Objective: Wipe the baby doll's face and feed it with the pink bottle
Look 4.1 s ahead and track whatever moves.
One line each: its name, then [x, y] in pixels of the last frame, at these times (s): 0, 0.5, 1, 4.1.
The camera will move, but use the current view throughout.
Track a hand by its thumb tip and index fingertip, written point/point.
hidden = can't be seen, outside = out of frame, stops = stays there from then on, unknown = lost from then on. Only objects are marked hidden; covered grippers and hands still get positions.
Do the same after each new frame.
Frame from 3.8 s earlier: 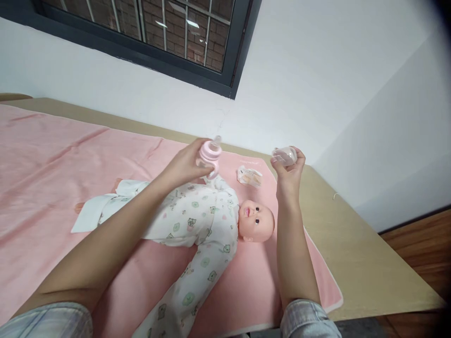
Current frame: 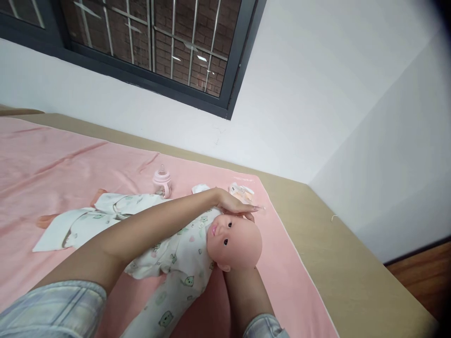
pink baby bottle: [162, 183] [162, 183] [162, 183] [189, 225]
baby doll in white pajamas: [180, 246] [175, 242] [171, 238] hidden
left hand: [260, 214]/[255, 234] [238, 175]/[235, 184] [157, 184]/[154, 163] [181, 225]/[199, 211]

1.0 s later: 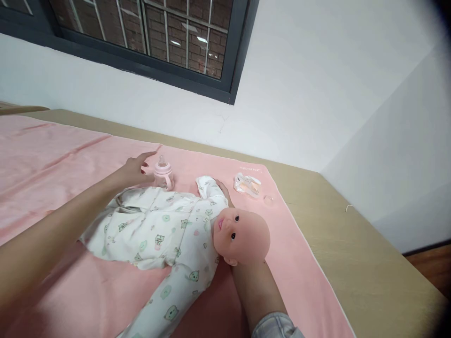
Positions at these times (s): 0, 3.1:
pink baby bottle: [163, 176] [191, 219]
left hand: [158, 177]/[155, 154] [181, 219]/[199, 204]

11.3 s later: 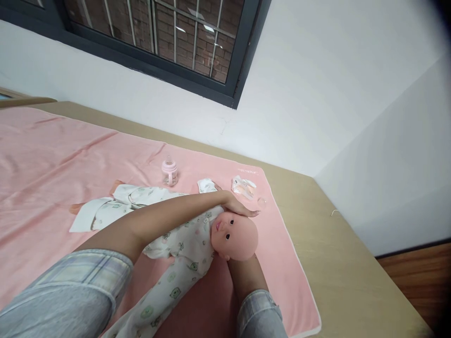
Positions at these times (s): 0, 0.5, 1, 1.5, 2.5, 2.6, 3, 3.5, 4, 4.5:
baby doll in white pajamas: [182, 235] [186, 231] [191, 228] [189, 214] stops
white folded tissue: hidden hidden hidden hidden [219, 187] [219, 187] [224, 214] [225, 217] stops

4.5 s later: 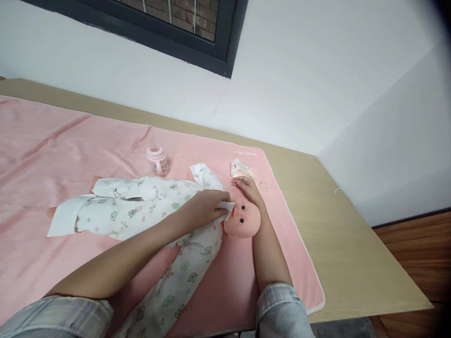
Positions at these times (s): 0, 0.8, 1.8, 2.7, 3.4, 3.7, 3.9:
white folded tissue: [226, 208] [229, 204] [234, 212] [230, 199] [228, 210] stops
left hand: [222, 210]/[225, 210] [227, 203]/[228, 208] [231, 209]/[234, 214] [227, 199]/[229, 203] [225, 211]/[226, 215] [224, 211]/[228, 216] [222, 209]/[229, 214]

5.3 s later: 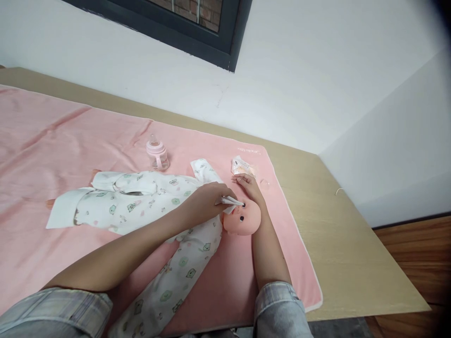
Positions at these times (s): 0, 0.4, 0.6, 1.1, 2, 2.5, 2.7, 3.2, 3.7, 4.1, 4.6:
white folded tissue: [232, 204] [234, 209] [234, 208] [234, 207] [225, 201] [222, 210] [222, 210] [224, 207] [225, 204] [226, 202] [230, 200]
left hand: [229, 202]/[235, 204] [227, 209]/[235, 211] [227, 207]/[235, 209] [224, 205]/[236, 207] [227, 203]/[232, 198] [221, 206]/[227, 209] [222, 207]/[227, 210] [226, 204]/[231, 204] [224, 204]/[230, 202] [224, 201]/[230, 200] [226, 199]/[233, 199]

